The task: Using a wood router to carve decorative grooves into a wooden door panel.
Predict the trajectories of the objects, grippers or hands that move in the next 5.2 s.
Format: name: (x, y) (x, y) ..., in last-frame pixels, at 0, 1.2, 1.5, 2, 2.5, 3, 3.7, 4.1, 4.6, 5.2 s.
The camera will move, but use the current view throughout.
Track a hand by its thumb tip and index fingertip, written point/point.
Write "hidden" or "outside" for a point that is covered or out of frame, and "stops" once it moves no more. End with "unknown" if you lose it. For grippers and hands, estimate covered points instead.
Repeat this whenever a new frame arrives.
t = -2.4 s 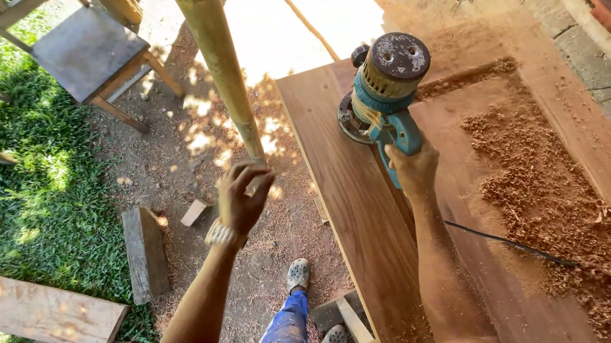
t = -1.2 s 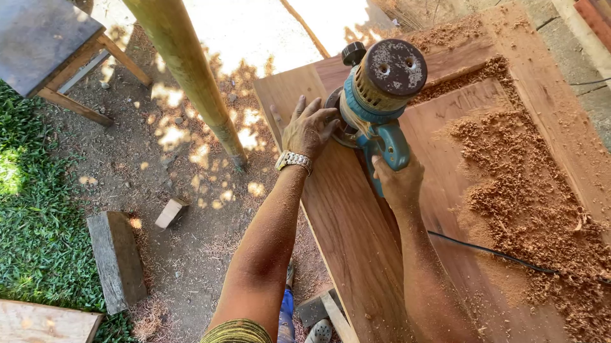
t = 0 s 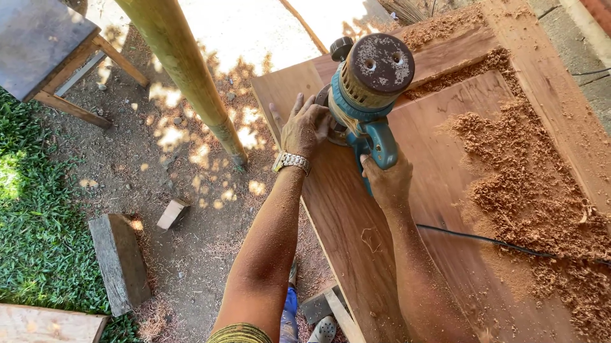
teal electric wood router: (363, 100) (369, 102) (369, 103) (371, 110) (367, 124) (366, 135) (369, 152) (381, 164) (409, 184) (439, 214)
left hand: (330, 117)/(328, 112) (332, 115)/(327, 113) (334, 117)/(329, 115) (334, 123)/(329, 120) (331, 136)/(326, 131) (331, 146)/(327, 141) (333, 161)/(330, 156) (343, 171)/(340, 166) (369, 188)/(364, 183) (393, 216)/(385, 207)
right hand: (363, 155)/(369, 149) (369, 158)/(375, 149) (370, 159)/(376, 151) (371, 165)/(376, 158) (369, 177)/(375, 166) (370, 188)/(376, 174) (372, 206)/(378, 190) (381, 219)/(388, 203) (408, 244)/(417, 227) (436, 278)/(444, 260)

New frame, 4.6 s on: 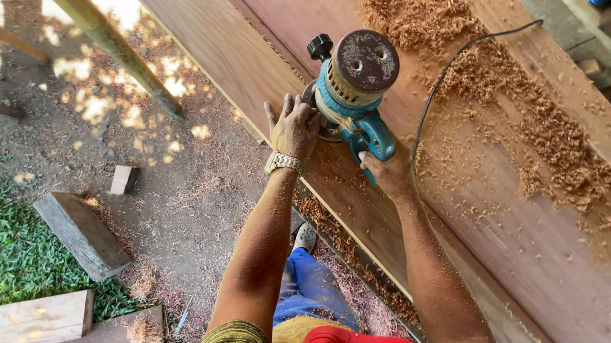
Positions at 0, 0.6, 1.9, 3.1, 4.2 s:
teal electric wood router: (351, 99) (383, 118) (397, 177) (398, 179) (388, 165)
left hand: (318, 114)/(313, 112) (345, 133)/(337, 127) (361, 195)/(352, 188) (362, 205)/(355, 197) (353, 192)/(347, 183)
right hand: (364, 153)/(368, 137) (393, 174)/(396, 157) (414, 235)/(421, 217) (422, 233)/(424, 227) (411, 216)/(414, 210)

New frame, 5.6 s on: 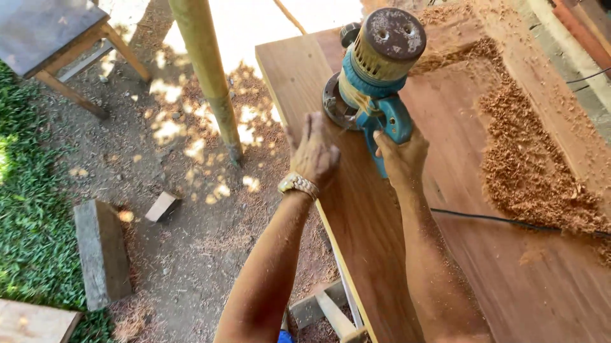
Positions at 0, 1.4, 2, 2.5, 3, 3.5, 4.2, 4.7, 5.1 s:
teal electric wood router: (375, 79) (371, 77) (379, 79) (384, 103) (380, 127) (376, 156) (376, 188) (384, 218) (387, 252)
left hand: (331, 149)/(318, 114) (335, 96)/(333, 92) (339, 91)/(335, 83) (343, 117)/(340, 108) (339, 143)/(335, 137) (338, 169)/(333, 163) (337, 199)/(332, 194) (340, 229)/(335, 222) (343, 258)/(338, 251)
right hand: (378, 130)/(383, 118) (372, 129)/(378, 119) (377, 132)/(385, 124) (383, 161)/(388, 152) (380, 190)/(385, 180) (379, 218)/(384, 205) (378, 251)/(383, 239) (384, 283)/(391, 263) (388, 318)/(397, 296)

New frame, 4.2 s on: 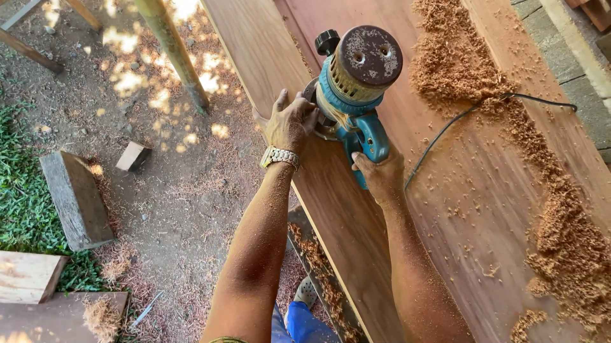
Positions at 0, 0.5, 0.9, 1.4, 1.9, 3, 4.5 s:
teal electric wood router: (352, 95) (360, 121) (364, 153) (363, 180) (364, 196) (392, 248) (364, 184)
left hand: (317, 113)/(312, 108) (321, 139)/(316, 133) (325, 165)/(321, 159) (326, 191)/(321, 184) (328, 206)/(323, 199) (350, 260)/(346, 252) (325, 202)/(321, 193)
right hand: (356, 153)/(360, 143) (363, 180)/(369, 162) (367, 210)/(374, 192) (367, 237)/(376, 218) (370, 255)/(378, 234) (398, 304)/(403, 296) (378, 240)/(385, 225)

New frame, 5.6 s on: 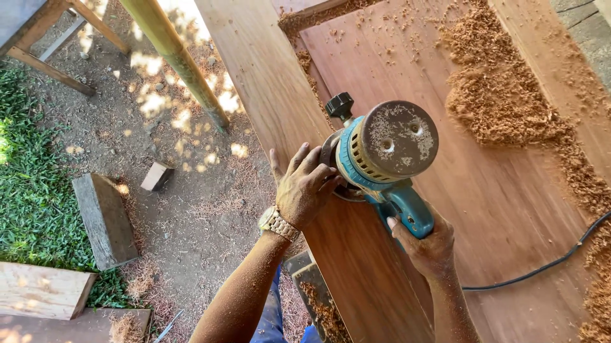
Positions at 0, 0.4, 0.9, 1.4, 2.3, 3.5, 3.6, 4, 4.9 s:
teal electric wood router: (378, 162) (374, 152) (371, 136) (370, 104) (343, 56) (321, 53) (320, 53) (336, 46) (366, 4)
left hand: (336, 182)/(332, 172) (332, 173)/(327, 163) (328, 156)/(324, 147) (329, 127)/(324, 119) (308, 85)/(303, 77) (289, 86)/(284, 81) (288, 87)/(282, 82) (305, 83)/(298, 78) (331, 40)/(326, 33)
right hand: (392, 219)/(399, 209) (387, 208)/(394, 196) (381, 191)/(388, 179) (382, 159)/(390, 149) (356, 113)/(365, 94) (339, 104)/(352, 81) (338, 103)/(351, 83) (353, 95)/(364, 76) (376, 58)/(389, 48)

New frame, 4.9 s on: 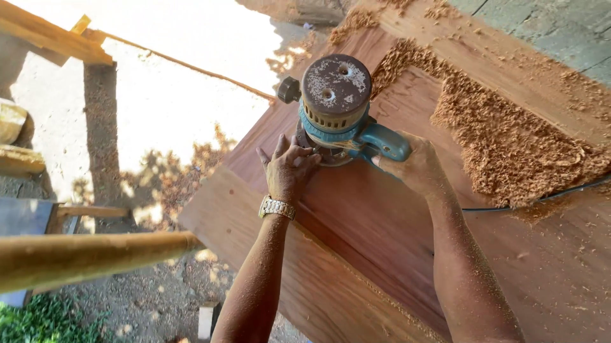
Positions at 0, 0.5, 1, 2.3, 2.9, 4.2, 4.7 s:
teal electric wood router: (337, 116) (356, 90) (379, 62) (384, 32) (382, 30) (468, 55) (518, 69)
left hand: (319, 159)/(311, 153) (330, 127)/(324, 123) (352, 96)/(346, 94) (356, 64)/(352, 66) (355, 63)/(351, 64) (419, 85)/(416, 82) (459, 96)/(457, 91)
right hand: (375, 161)/(380, 144) (382, 132)/(388, 113) (399, 98)/(404, 90) (397, 63)/(402, 46) (395, 65)/(402, 44) (470, 105)/(475, 95) (516, 125)/(523, 116)

